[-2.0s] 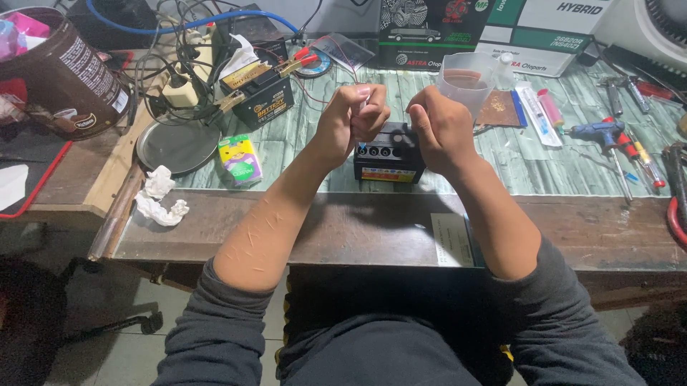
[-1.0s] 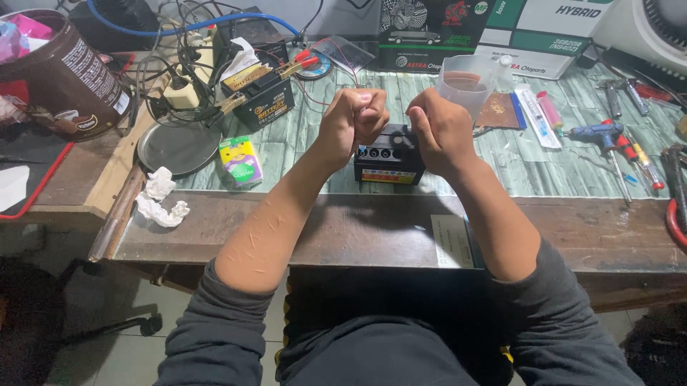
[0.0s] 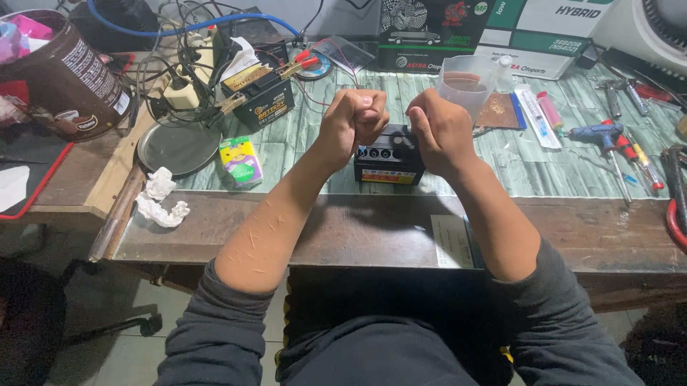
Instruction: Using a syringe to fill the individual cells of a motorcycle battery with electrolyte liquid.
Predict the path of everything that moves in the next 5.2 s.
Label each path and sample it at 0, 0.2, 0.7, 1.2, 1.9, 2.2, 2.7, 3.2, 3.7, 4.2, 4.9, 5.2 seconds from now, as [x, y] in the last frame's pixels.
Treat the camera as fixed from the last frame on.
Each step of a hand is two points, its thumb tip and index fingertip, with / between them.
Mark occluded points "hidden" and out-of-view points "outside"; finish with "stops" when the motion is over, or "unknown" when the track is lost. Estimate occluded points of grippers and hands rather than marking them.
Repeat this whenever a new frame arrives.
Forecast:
clear plastic syringe with blue needle hub: [363, 118] [363, 119] [363, 119] [363, 119] [363, 119] [363, 118] [363, 118] [363, 119] [364, 119] [365, 114] [360, 105] [321, 75]
left hand: [374, 99]/[360, 123] [373, 99]/[361, 124] [375, 100]/[361, 124] [375, 101]/[360, 125] [375, 102]/[360, 127] [375, 102]/[361, 128] [376, 103]/[362, 125] [375, 102]/[363, 127] [376, 103]/[365, 126] [370, 104]/[375, 101] [359, 103]/[364, 91] [320, 79]/[311, 37]
right hand: [416, 108]/[410, 112] [416, 108]/[410, 112] [416, 108]/[410, 112] [416, 108]/[410, 112] [415, 107]/[410, 112] [416, 108]/[409, 113] [414, 108]/[410, 113] [415, 108]/[410, 113] [414, 107]/[410, 113] [414, 108]/[413, 116] [414, 108]/[415, 117] [428, 102]/[427, 110]

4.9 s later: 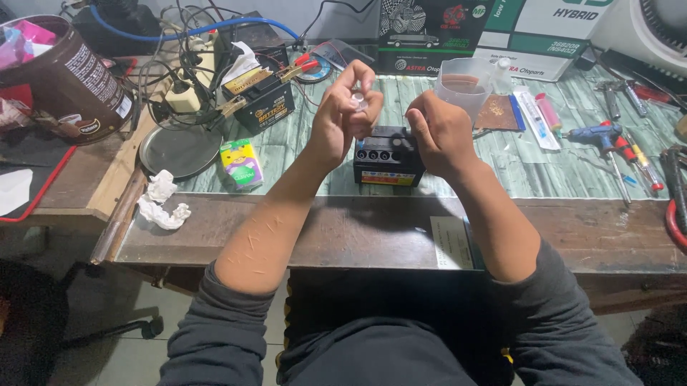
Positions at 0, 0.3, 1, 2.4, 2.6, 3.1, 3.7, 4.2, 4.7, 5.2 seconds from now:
clear plastic syringe with blue needle hub: [359, 106] [320, 77] [484, 25] [498, 63] [498, 63] [497, 57] [493, 65] [492, 62] stops
left hand: [358, 104]/[363, 92] [320, 81]/[311, 40] [496, 20]/outside [481, 91]/[513, 62] [477, 89]/[508, 65] [483, 95]/[506, 55] [483, 98]/[512, 45] [480, 86]/[508, 45] [469, 82]/[493, 54] [470, 83]/[504, 53]
right hand: [413, 110]/[414, 118] [426, 103]/[426, 111] [478, 37]/[512, 31] [524, 40]/[533, 50] [515, 45]/[530, 53] [532, 39]/[524, 41] [517, 44]/[514, 38] [513, 36]/[498, 37] [513, 28]/[493, 37] [509, 34]/[514, 21]

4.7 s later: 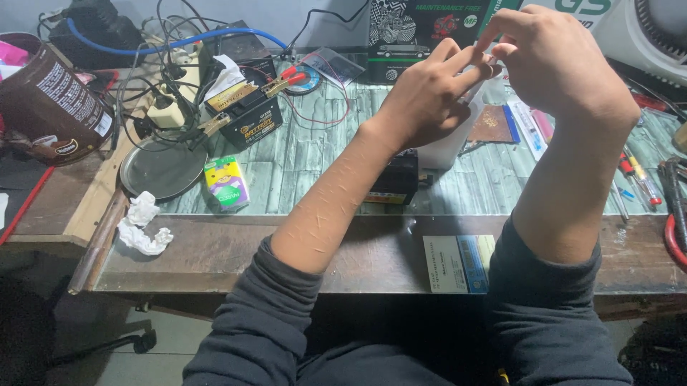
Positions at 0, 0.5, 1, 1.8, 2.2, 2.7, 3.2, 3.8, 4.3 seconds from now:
clear plastic syringe with blue needle hub: [481, 75] [482, 77] [480, 75] [481, 73] [482, 73] [482, 70] [483, 68] [487, 57] [465, 51]
left hand: [458, 101]/[483, 73] [460, 102]/[494, 72] [457, 102]/[491, 74] [458, 93]/[485, 74] [455, 94]/[482, 73] [455, 95]/[480, 74] [456, 95]/[481, 73] [487, 81]/[477, 44] [469, 63]/[473, 37]
right hand: [504, 46]/[483, 55] [500, 52]/[505, 39] [492, 49]/[508, 39] [497, 46]/[510, 41] [496, 43]/[509, 40] [496, 38]/[511, 43] [496, 36]/[511, 39] [495, 24]/[510, 19] [503, 9]/outside

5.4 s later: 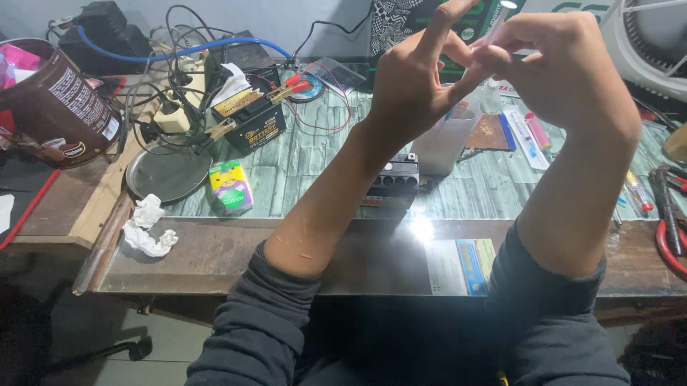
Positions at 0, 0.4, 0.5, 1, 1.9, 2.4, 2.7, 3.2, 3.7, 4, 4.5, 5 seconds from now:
clear plastic syringe with blue needle hub: [485, 45] [544, 51] [525, 71] [483, 139] [454, 146] [439, 142] [448, 146] [480, 140] [469, 148] [461, 149] [448, 148] [405, 148]
left hand: [497, 65]/[474, 5] [394, 59]/[392, 35] [370, 88]/[375, 66] [356, 148]/[375, 140] [355, 143]/[361, 159] [358, 143]/[349, 167] stops
right hand: [477, 51]/[486, 59] [593, 14]/[579, 12] [560, 45]/[541, 50] [536, 117]/[480, 156] [492, 124]/[446, 158] [469, 120]/[430, 158] [481, 122]/[446, 158] [526, 115]/[479, 152] [503, 125]/[463, 161] [502, 125]/[465, 158] [483, 126]/[447, 159] [416, 145]/[393, 150]

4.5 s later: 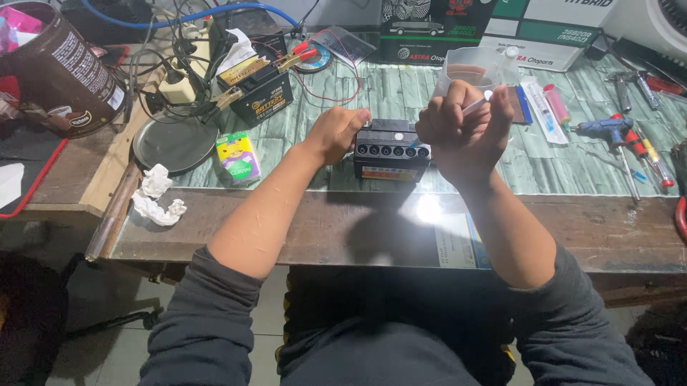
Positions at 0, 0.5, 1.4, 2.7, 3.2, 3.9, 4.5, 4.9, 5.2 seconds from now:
clear plastic syringe with blue needle hub: [462, 114] [416, 114] [421, 112] [409, 112] [407, 113] [414, 110] stops
left hand: [366, 112]/[353, 140] [368, 112]/[354, 140] [368, 111]/[367, 115] [350, 100]/[345, 74] [358, 105]/[355, 82] [360, 106]/[356, 82] [364, 108]/[361, 95] stops
right hand: [501, 88]/[460, 126] [428, 111]/[404, 117] [423, 116]/[405, 113] [404, 122]/[412, 86] [398, 130]/[411, 83] [407, 114]/[423, 76] [411, 110]/[429, 76] stops

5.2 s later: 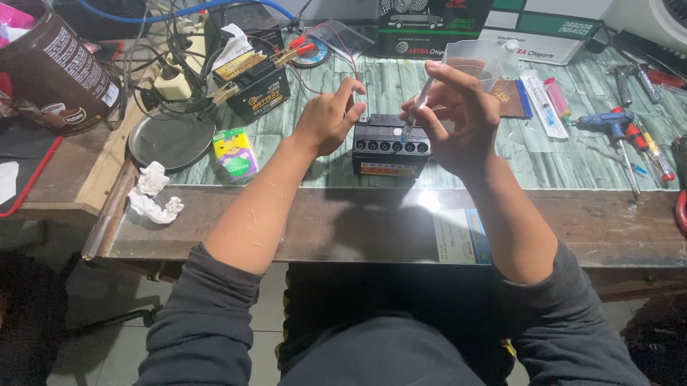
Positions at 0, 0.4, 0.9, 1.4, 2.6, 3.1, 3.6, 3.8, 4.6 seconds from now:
left hand: [362, 103]/[360, 94] [361, 102]/[360, 97] [363, 105]/[359, 102] [363, 104]/[359, 107] [363, 103]/[353, 114] stops
right hand: [411, 103]/[428, 71] [407, 108]/[423, 78] [407, 111]/[419, 71] [408, 110]/[418, 72] [406, 113]/[412, 77] [406, 111]/[411, 76] [404, 112]/[410, 80] [403, 112]/[409, 81] [402, 114]/[406, 86]

